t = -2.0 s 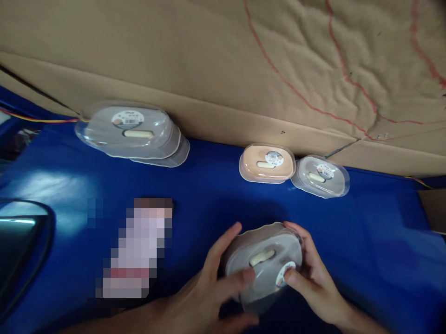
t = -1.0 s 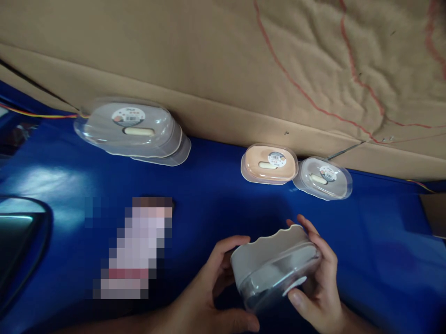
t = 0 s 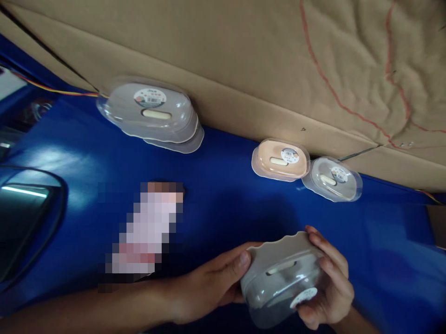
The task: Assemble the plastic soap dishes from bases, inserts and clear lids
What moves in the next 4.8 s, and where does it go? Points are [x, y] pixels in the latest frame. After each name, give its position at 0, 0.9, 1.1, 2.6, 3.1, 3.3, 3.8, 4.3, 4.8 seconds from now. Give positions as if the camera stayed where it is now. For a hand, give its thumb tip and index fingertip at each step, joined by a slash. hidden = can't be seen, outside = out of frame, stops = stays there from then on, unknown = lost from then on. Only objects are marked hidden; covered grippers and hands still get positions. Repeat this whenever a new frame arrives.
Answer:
clear lid with round sticker: [287, 289] [272, 249] [259, 227] [222, 174] stops
grey slotted soap dish insert: [280, 271] [267, 238] [256, 222] [220, 178] stops
cream soap dish base: [280, 269] [269, 235] [257, 218] hidden hidden hidden hidden hidden hidden
clear lid with round sticker: [281, 158] [281, 158] [281, 158] [289, 180] [282, 249] [274, 263] [301, 222] [291, 205] [292, 187]
peach slotted soap dish insert: [279, 162] [279, 162] [279, 162] [290, 186] [283, 254] [277, 264] [270, 284] [264, 270] [259, 261]
cream soap dish base: [278, 161] [278, 161] [278, 161] hidden [280, 248] [277, 260] [269, 278] [264, 265] [259, 255]
left hand: [252, 250]/[278, 252] [253, 260]/[243, 219] [239, 237]/[238, 200] [272, 207]/[290, 194] [261, 280]/[266, 226] [253, 276]/[265, 215] [255, 237]/[272, 242] [245, 222]/[263, 229] [234, 216]/[258, 217]
right hand: [306, 314]/[323, 262] [298, 275]/[309, 225] [291, 259]/[301, 223] [307, 236]/[324, 213] [280, 278]/[290, 233] [273, 297]/[288, 249] [294, 246]/[317, 210] [300, 260]/[302, 216] [265, 310]/[271, 250]

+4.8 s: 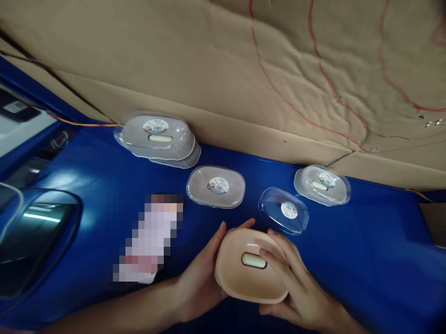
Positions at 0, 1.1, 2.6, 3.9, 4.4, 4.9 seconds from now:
clear lid with round sticker: [284, 210] [284, 210] [284, 210] [289, 211] [252, 255] [253, 256]
peach slotted soap dish insert: [253, 264] [268, 231] [262, 266] [252, 264] [251, 266] [252, 274]
cream soap dish base: [254, 261] [257, 300] [239, 281] [250, 261] [251, 262] [251, 270]
left hand: [228, 222]/[253, 224] [249, 253]/[272, 277] [236, 230]/[264, 237] [239, 228]/[256, 231] [235, 224]/[259, 228] [232, 224]/[261, 234]
right hand: [261, 315]/[262, 252] [275, 259]/[277, 223] [260, 281]/[266, 248] [301, 227]/[303, 208] [268, 275]/[270, 254] [268, 279]/[275, 260]

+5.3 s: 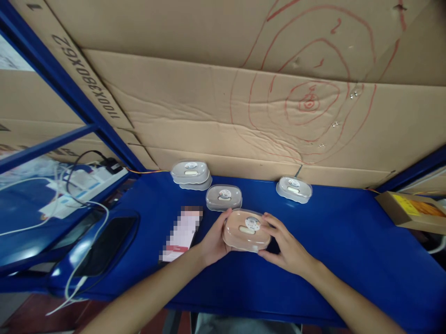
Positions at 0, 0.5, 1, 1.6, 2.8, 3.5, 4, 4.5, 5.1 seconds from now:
clear lid with round sticker: [247, 228] [247, 227] [259, 214] [257, 203] [259, 183] stops
peach slotted soap dish insert: [247, 232] [247, 232] [258, 220] [257, 207] [259, 187] stops
cream soap dish base: [247, 231] [247, 231] [258, 219] [257, 206] [259, 186] stops
clear lid with round sticker: [294, 187] [294, 187] [294, 187] [294, 187] [280, 208] [263, 227] [263, 209] [267, 206] [267, 206]
grey slotted soap dish insert: [293, 191] [293, 191] [293, 191] [293, 191] [280, 213] [258, 239] [254, 240] [250, 241] [268, 230]
cream soap dish base: [293, 190] [293, 190] [293, 190] [293, 190] [283, 213] [257, 237] [254, 239] [250, 240] [223, 206]
left hand: [234, 209]/[252, 217] [233, 209]/[251, 217] [234, 210]/[242, 212] [233, 221]/[233, 210] [261, 218]/[260, 209] [244, 214]/[260, 225] unknown
right hand: [261, 252]/[259, 229] [261, 249]/[257, 224] [270, 230]/[268, 211] [269, 223]/[266, 204] [277, 220]/[279, 200] [261, 255]/[262, 218] [264, 224]/[260, 206] [255, 273]/[248, 234] [276, 252]/[267, 226]

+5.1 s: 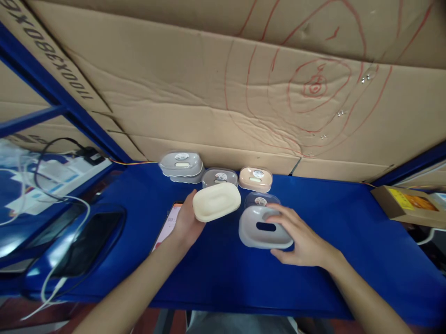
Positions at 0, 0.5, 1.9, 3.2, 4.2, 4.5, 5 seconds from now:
grey slotted soap dish insert: [266, 227] [256, 229] [257, 231] [251, 232] [249, 234] stops
cream soap dish base: [217, 201] [225, 210] [243, 274] [251, 231] [248, 234] stops
left hand: [201, 192]/[215, 187] [211, 195]/[222, 196] [234, 298]/[237, 249] [244, 228]/[242, 211] [236, 212]/[248, 221] [241, 222]/[244, 219] [235, 211]/[246, 218]
right hand: [272, 248]/[264, 222] [260, 249]/[253, 221] [262, 254]/[252, 224] [258, 257]/[247, 228] [254, 257]/[245, 232] [269, 235]/[260, 207] [271, 216]/[268, 198]

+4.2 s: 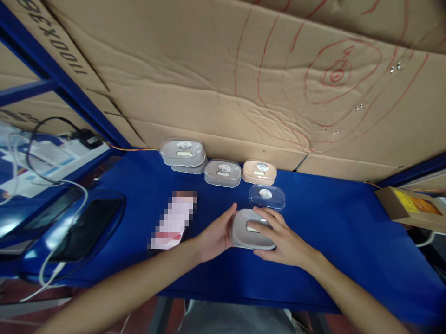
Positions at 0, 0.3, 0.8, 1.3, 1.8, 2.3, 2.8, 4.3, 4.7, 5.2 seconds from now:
clear lid with round sticker: [223, 171] [223, 171] [223, 171] [223, 171] [223, 171] [223, 171] [223, 171] [260, 220] [270, 206] [269, 198]
grey slotted soap dish insert: [223, 175] [223, 175] [223, 175] [223, 175] [223, 175] [223, 175] [223, 175] [258, 226] [263, 234] [270, 246]
cream soap dish base: [223, 174] [223, 174] [223, 174] [223, 174] [223, 174] [223, 174] [223, 174] [257, 224] [263, 233] [269, 245]
clear lid with round sticker: [267, 197] [267, 197] [264, 196] [248, 215] [248, 216] [250, 218] [267, 198] [296, 179] stops
grey slotted soap dish insert: [253, 229] [252, 229] [251, 227] [249, 220] [248, 221] [250, 224] [266, 204] [295, 183] stops
cream soap dish base: [252, 228] [252, 228] [250, 225] [248, 218] [248, 220] [250, 222] [265, 203] [294, 182] stops
left hand: [240, 206]/[251, 215] [244, 216]/[247, 213] [238, 204]/[249, 212] [237, 201]/[247, 205] [234, 200]/[245, 205] [235, 200]/[246, 209] [236, 204]/[235, 188] [233, 200]/[241, 198] [246, 219]/[251, 208] [252, 272]/[264, 224]
right hand: [256, 250]/[247, 226] [273, 231]/[264, 202] [274, 211]/[273, 193] [260, 235]/[258, 209] [258, 242]/[259, 210] [263, 236]/[262, 211] [282, 212]/[275, 195] [262, 242]/[262, 219] [270, 223]/[273, 205] [272, 212]/[268, 198]

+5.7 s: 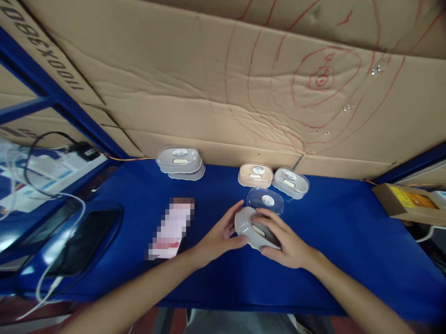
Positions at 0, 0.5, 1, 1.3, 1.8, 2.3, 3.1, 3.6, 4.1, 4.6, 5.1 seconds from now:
clear lid with round sticker: [266, 200] [266, 200] [266, 200] [266, 200] [266, 200] [266, 200] [266, 200] [266, 206] [254, 215] [248, 225] [249, 225]
grey slotted soap dish insert: [256, 230] [253, 236] [269, 218] [258, 230] [259, 225] [267, 222] [251, 238] [251, 239] [249, 229] stops
cream soap dish base: [254, 247] [242, 246] [218, 198] [221, 201] [250, 273] [255, 257] [251, 238] [251, 239] [249, 228] stops
left hand: [246, 235]/[246, 203] [233, 213]/[259, 224] [199, 186]/[220, 183] [202, 190]/[220, 187] [244, 226]/[248, 237] [245, 226]/[250, 234] [240, 219]/[247, 220] [238, 215]/[246, 222] [234, 210]/[244, 214] [234, 208]/[247, 213] [236, 211]/[244, 212]
right hand: [260, 256]/[253, 221] [256, 268]/[249, 228] [269, 235]/[265, 212] [258, 250]/[251, 224] [259, 244]/[253, 218] [266, 243]/[262, 214] [254, 265]/[247, 231] [268, 220]/[265, 204] [266, 235]/[264, 213] [255, 250]/[251, 230] [255, 248]/[251, 228]

